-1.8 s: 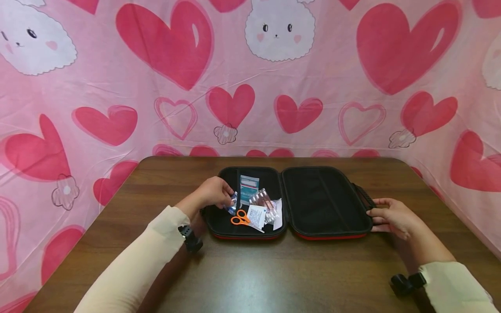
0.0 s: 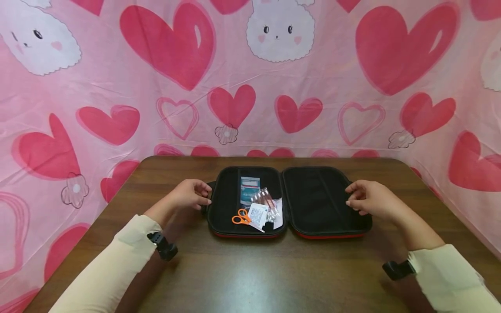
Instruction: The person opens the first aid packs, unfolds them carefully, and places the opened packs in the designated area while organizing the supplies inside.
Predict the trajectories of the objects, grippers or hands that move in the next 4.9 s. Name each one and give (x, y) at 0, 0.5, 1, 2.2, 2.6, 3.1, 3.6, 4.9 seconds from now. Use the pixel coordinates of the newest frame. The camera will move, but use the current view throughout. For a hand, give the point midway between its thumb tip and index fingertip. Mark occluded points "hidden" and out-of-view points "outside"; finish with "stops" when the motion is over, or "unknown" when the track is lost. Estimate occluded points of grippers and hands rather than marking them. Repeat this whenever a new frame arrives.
clear pack of cotton swabs: (265, 203) (265, 203) (264, 202) (311, 190) (348, 189) (344, 194) (342, 197) (312, 213)
right hand: (348, 200) (296, 202) (275, 213) (326, 185) (365, 183) (359, 188) (355, 191) (339, 198)

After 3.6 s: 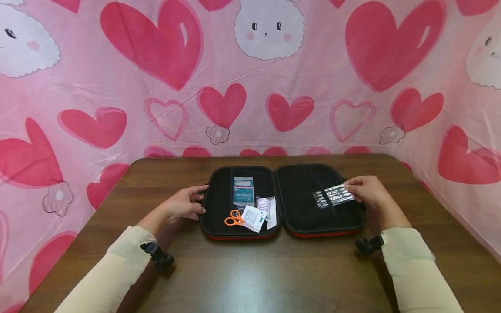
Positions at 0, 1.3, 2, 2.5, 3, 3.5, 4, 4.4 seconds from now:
clear pack of cotton swabs: (334, 196) (305, 213) stops
wrapped gauze roll: (264, 205) (264, 205) (264, 205) (264, 205) (263, 207) (264, 205) (275, 196) (303, 183)
right hand: (348, 188) (332, 195) (291, 203) (271, 203) (267, 209) (271, 205) (287, 196) (315, 186)

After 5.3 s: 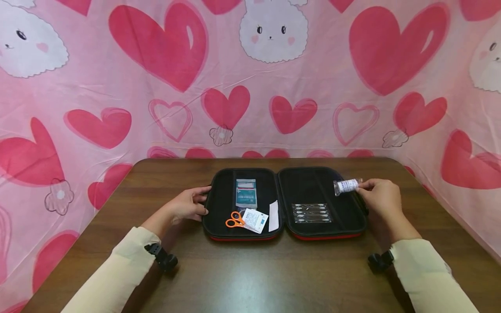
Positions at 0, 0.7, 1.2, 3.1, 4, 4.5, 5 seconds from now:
wrapped gauze roll: (347, 186) (327, 188) (307, 191) stops
white adhesive bandage strip: (273, 216) (273, 216) (273, 216) (275, 216) (275, 216) (282, 202) (316, 187)
right hand: (361, 189) (338, 192) (325, 194) (279, 221) (279, 229) (286, 201) (322, 176)

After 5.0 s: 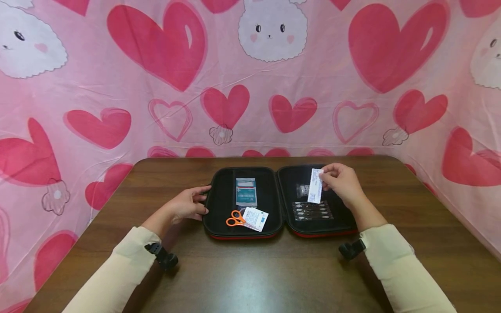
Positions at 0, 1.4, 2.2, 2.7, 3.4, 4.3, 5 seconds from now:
white adhesive bandage strip: (315, 186) (325, 216) stops
orange-handled scissors: (239, 221) (239, 221) (239, 221) (239, 221) (238, 220) (215, 209) (220, 214)
left hand: (209, 201) (208, 200) (209, 200) (230, 215) (234, 221) (207, 208) (215, 213)
right hand: (322, 174) (330, 202) (358, 192) (358, 202) stops

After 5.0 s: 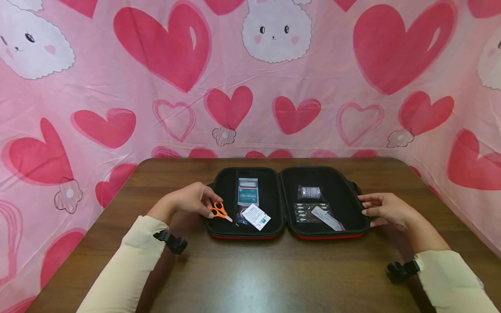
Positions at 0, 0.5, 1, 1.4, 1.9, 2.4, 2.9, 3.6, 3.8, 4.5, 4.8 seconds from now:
orange-handled scissors: (222, 213) (236, 221) (247, 225) stops
white wipe packet with fine print: (254, 216) (254, 216) (254, 216) (254, 216) (259, 215) (253, 212) (230, 203) (217, 197) (221, 193) (230, 193) (233, 192)
left hand: (216, 212) (230, 220) (233, 219) (233, 214) (250, 211) (246, 208) (222, 200) (209, 195) (213, 192) (227, 190) (232, 191)

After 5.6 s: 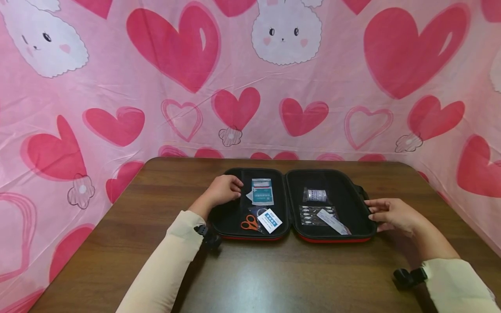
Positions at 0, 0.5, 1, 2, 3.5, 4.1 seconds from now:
white wipe packet with blue label: (269, 221) (269, 221) (271, 221) (242, 204) (235, 191) (239, 193)
left hand: (241, 193) (251, 205) (264, 220) (235, 201) (230, 187) (235, 190)

